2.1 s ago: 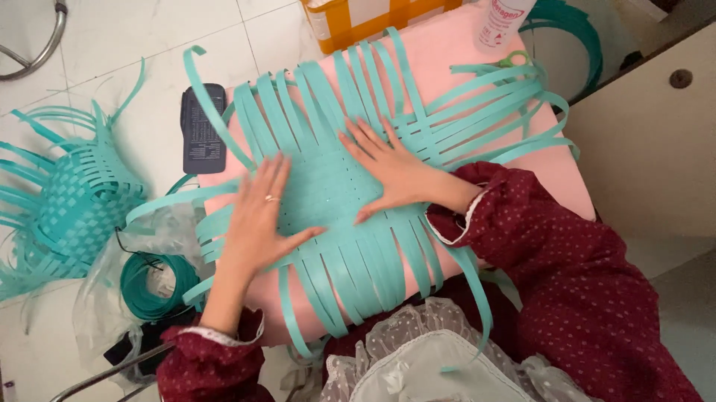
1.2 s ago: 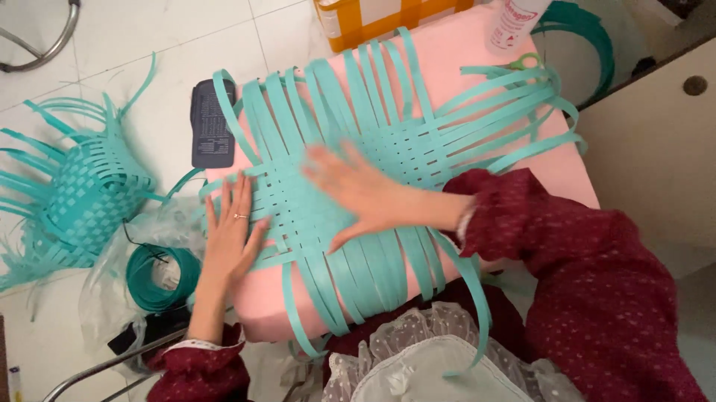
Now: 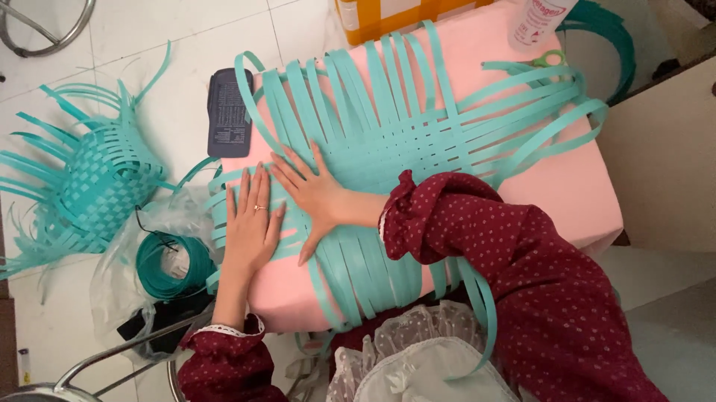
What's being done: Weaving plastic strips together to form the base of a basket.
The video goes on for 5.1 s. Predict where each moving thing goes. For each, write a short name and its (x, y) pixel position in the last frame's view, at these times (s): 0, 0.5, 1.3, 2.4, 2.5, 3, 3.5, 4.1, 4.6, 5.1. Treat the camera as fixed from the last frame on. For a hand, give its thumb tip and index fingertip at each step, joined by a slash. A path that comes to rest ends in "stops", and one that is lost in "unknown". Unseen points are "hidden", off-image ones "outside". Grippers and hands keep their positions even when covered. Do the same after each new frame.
flat teal woven basket base: (365, 175) (367, 174) (366, 175) (370, 175) (372, 174) (372, 178) (373, 176) (367, 180) (373, 181) (380, 181)
pink cloth: (421, 176) (421, 176) (421, 176) (392, 177) (388, 176) (416, 175) stops
left hand: (285, 208)/(268, 171) (283, 207)/(267, 172) (285, 208)/(267, 172) outside/(185, 390) (157, 341)/(128, 322) (99, 211)/(53, 190) (221, 273)/(213, 274) (306, 258)/(267, 205) (499, 207)/(476, 112) (498, 208)/(478, 108)
right hand: (304, 265)/(271, 166) (304, 261)/(272, 162) (305, 269)/(269, 168) (305, 269)/(272, 169) (305, 269)/(272, 167) (304, 269)/(270, 171) (306, 268)/(272, 169) (312, 185)/(296, 121) (474, 144)/(481, 103) (520, 181)/(521, 146)

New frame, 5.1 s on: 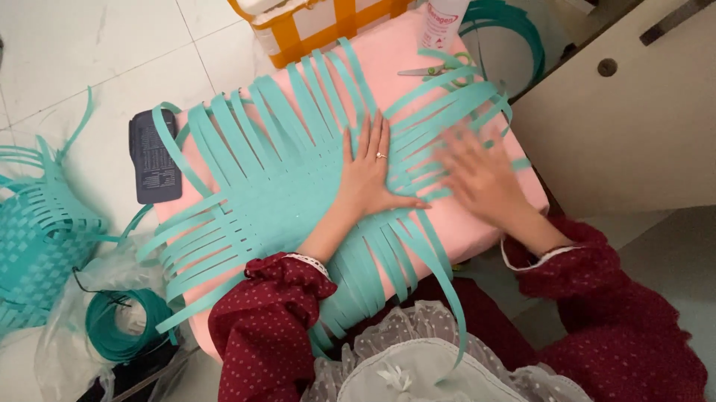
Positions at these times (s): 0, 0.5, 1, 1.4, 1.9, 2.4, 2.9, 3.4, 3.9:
left hand: (427, 208)/(389, 118) (430, 209)/(389, 120) (429, 210)/(389, 120) (429, 211)/(389, 119) (430, 210)/(391, 120) (404, 196)/(400, 134) (420, 214)/(383, 123) (425, 215)/(393, 123) (421, 218)/(387, 126)
right hand: (438, 181)/(432, 149) (428, 131)/(430, 99) (467, 124)/(459, 111) (570, 87)/(585, 45) (467, 140)/(461, 120) (354, 161)/(352, 123) (402, 146)/(396, 110) stops

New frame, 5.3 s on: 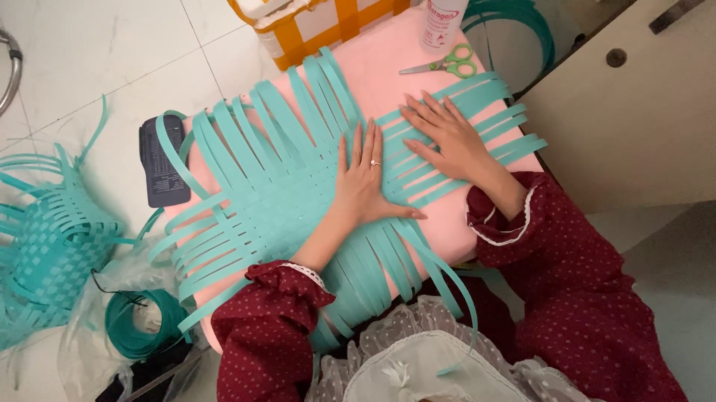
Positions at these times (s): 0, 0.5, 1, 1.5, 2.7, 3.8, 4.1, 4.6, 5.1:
right hand: (406, 146)/(398, 108) (376, 188)/(375, 135) (387, 158)/(385, 122) (299, 225)/(296, 154) (287, 159)/(283, 153) (385, 128)/(386, 112) (388, 126)/(376, 116) (390, 127)/(367, 116) (392, 111)/(396, 112)

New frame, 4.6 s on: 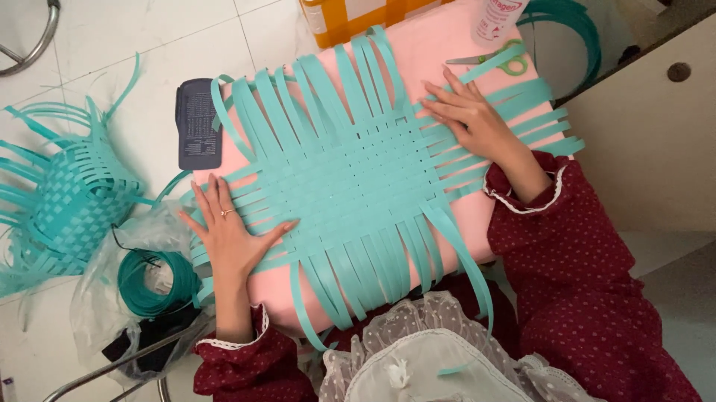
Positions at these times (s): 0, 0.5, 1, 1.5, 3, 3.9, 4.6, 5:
left hand: (294, 224)/(217, 175) (294, 224)/(216, 174) (293, 224)/(213, 173) (296, 226)/(217, 174) (265, 204)/(245, 171) (259, 200)/(242, 168) stops
right hand: (441, 116)/(420, 101) (447, 99)/(450, 100) (447, 104)/(458, 109) (447, 107)/(458, 107) (348, 195)/(335, 124) (279, 276)/(249, 186) (290, 275)/(238, 181) (281, 275)/(226, 181)

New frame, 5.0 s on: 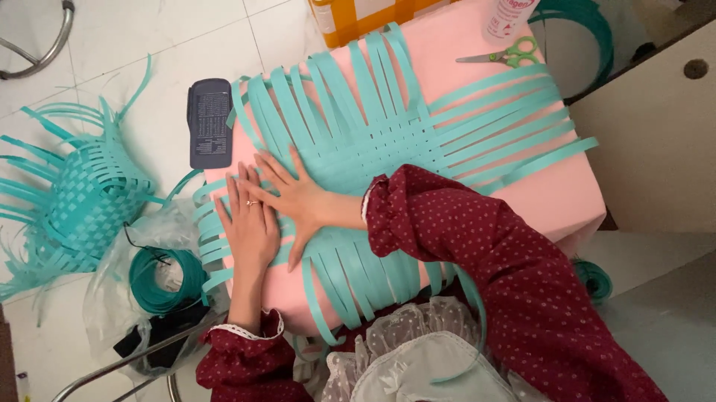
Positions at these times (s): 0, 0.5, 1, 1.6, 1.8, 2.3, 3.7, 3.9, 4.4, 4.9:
left hand: (266, 200)/(254, 169) (268, 199)/(250, 168) (268, 198)/(250, 165) (266, 200)/(251, 168) (269, 199)/(251, 168) (269, 200)/(251, 169) (261, 199)/(247, 169) (261, 197)/(245, 169) (263, 198)/(246, 169) (299, 188)/(248, 145)
right hand: (291, 273)/(237, 179) (298, 275)/(245, 177) (301, 287)/(235, 195) (307, 277)/(238, 190) (309, 276)/(246, 189) (265, 246)/(238, 164) (308, 242)/(275, 219) (311, 240)/(278, 217) (313, 249)/(280, 229) (442, 123)/(435, 84)

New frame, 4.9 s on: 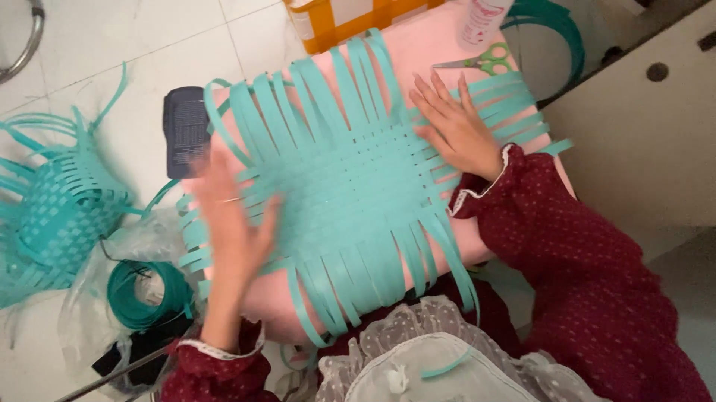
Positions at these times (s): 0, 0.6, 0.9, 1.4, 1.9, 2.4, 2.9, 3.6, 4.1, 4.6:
left hand: (275, 196)/(221, 154) (448, 213)/(417, 115) (441, 212)/(413, 116) (446, 222)/(420, 125) (408, 213)/(388, 141) (411, 214)/(414, 163) (363, 212)/(373, 180) (371, 160)/(374, 161) (409, 194)/(416, 166) (407, 214)/(398, 155)

